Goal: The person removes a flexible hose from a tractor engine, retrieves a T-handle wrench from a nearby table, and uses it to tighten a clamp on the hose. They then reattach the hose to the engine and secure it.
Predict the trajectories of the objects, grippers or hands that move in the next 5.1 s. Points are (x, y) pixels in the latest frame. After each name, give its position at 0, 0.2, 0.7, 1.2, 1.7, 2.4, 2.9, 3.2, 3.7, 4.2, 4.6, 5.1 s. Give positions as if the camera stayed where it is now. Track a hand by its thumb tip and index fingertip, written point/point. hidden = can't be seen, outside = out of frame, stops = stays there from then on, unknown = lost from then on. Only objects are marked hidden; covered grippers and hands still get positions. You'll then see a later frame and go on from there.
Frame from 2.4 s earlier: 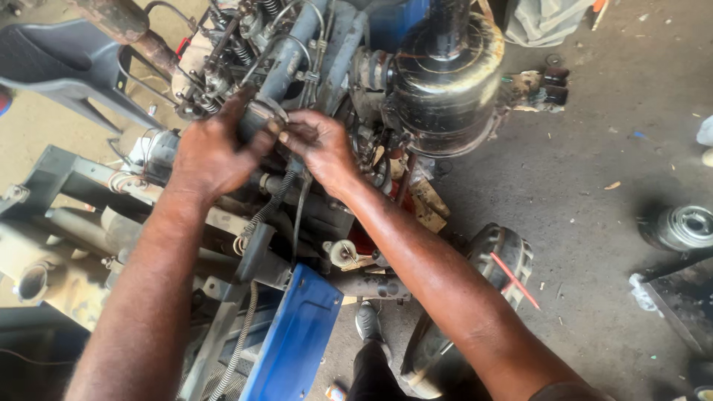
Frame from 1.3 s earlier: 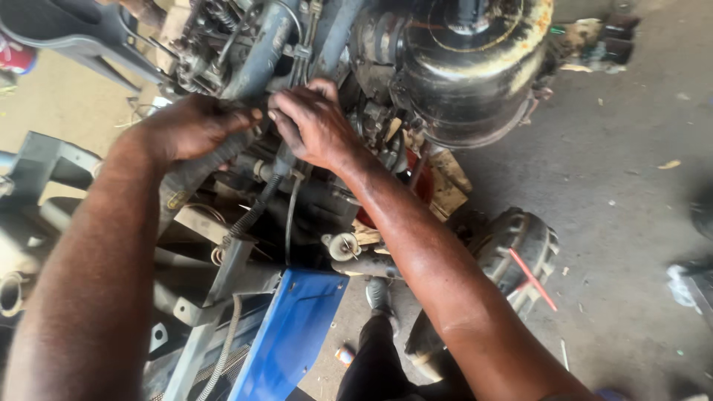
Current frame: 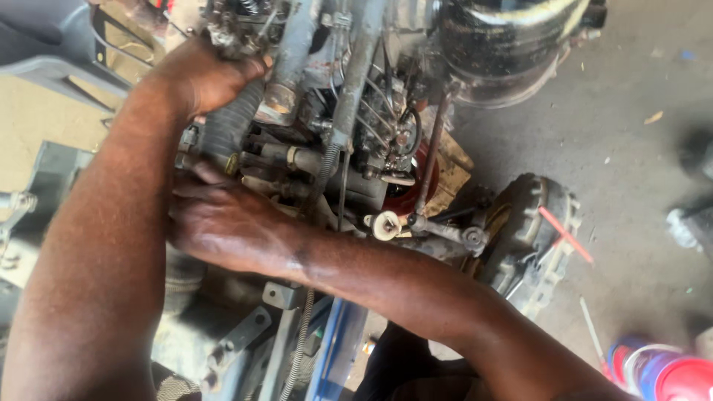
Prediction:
grey ribbed rubber hose: (212, 162) (222, 162) (239, 159) (246, 161) (247, 158) (229, 186) (208, 203) (223, 182) (207, 219) (212, 217) (245, 171) (248, 159)
left hand: (273, 65)/(233, 58) (275, 77)/(240, 96) (293, 84)/(254, 94) (281, 102)/(253, 123) (277, 108)/(254, 130) (288, 148)/(256, 144) (297, 131)/(251, 116) (292, 102)/(276, 102) (305, 105)/(265, 111) (301, 101)/(265, 107) (279, 93)/(277, 112) (276, 92)/(281, 102)
right hand: (196, 232)/(166, 218) (183, 245)/(168, 223) (198, 213)/(185, 218) (197, 219)/(171, 221) (209, 222)/(191, 225) (321, 158)/(302, 153) (339, 106)/(335, 93) (336, 106)/(334, 91) (335, 106)/(333, 94) (336, 125)/(330, 116) (330, 124)/(329, 108) (279, 84)/(272, 72)

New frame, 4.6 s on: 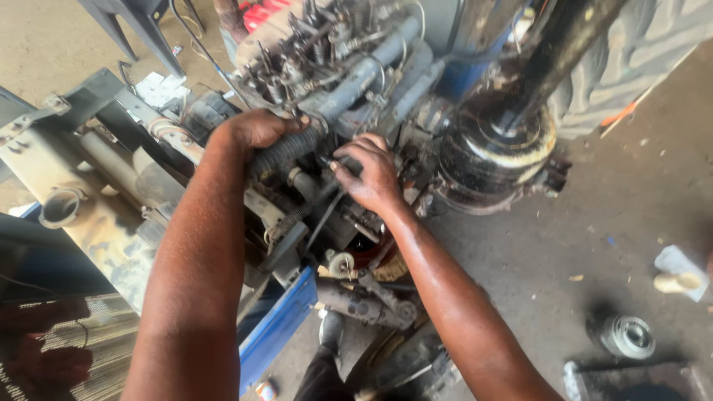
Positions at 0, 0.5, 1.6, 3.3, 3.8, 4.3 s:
grey ribbed rubber hose: (256, 169) (265, 162) (229, 185) (232, 181) (233, 182) (218, 182)
left hand: (309, 125)/(299, 137) (305, 123)/(305, 131) (267, 152)/(249, 130) unknown
right hand: (337, 166)/(342, 155) (314, 120)/(313, 110) (337, 124)/(327, 105) (358, 145)/(317, 112) (360, 144)/(325, 110) (340, 145)/(325, 87)

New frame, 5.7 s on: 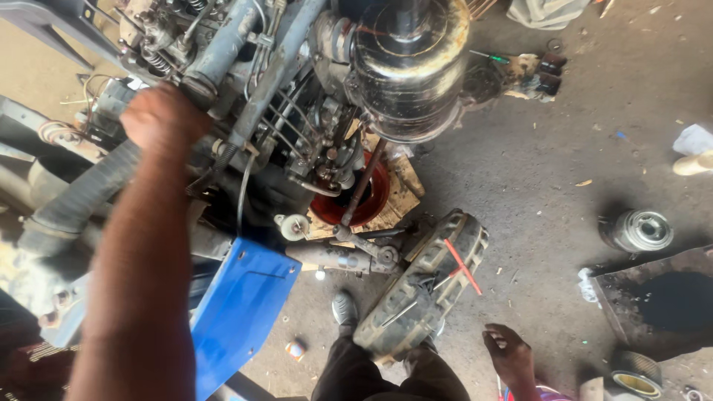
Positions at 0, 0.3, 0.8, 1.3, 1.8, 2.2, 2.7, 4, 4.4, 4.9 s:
grey ribbed rubber hose: (106, 178) (96, 184) (97, 182) (102, 173) (148, 161) (160, 135) (155, 142) (148, 145) (149, 143) (152, 152)
left hand: (200, 119)/(167, 104) (210, 127)/(177, 108) (219, 99)/(175, 97) (225, 110)/(196, 104) (204, 116)/(194, 109) (176, 148)/(166, 131) (97, 193)/(85, 187) (101, 217)/(58, 199) (96, 213)/(59, 195) (233, 116)/(180, 78)
right hand: (486, 334)/(489, 325) (473, 337)/(475, 329) (476, 338)/(478, 330) (471, 340)/(475, 333) (455, 316)/(458, 307) (448, 309)/(452, 301) (447, 312)/(452, 303) (454, 310)/(460, 303) (449, 315)/(455, 309) (461, 312)/(469, 306)

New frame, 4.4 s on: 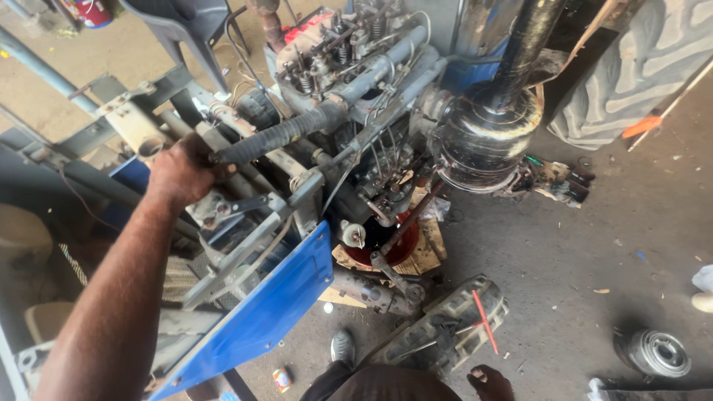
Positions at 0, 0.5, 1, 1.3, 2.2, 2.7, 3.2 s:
grey ribbed rubber hose: (276, 136) (269, 143) (259, 152) (258, 146) (238, 150) (253, 145) (250, 147)
red T-handle wrench: (468, 329) (468, 329) (468, 329) (468, 329) (468, 335) (515, 328) (480, 161)
left hand: (233, 171)/(209, 151) (345, 135)/(316, 99) (331, 133)/(313, 120) (327, 134)/(310, 127) (332, 106)/(319, 97) (342, 121)/(315, 109) (324, 130)/(307, 108)
right hand: (462, 371)/(467, 367) (475, 370)/(482, 367) (461, 385)/(473, 379) (473, 398)/(491, 389) (473, 319)/(480, 321) (546, 340)/(530, 337) (516, 186)/(504, 171)

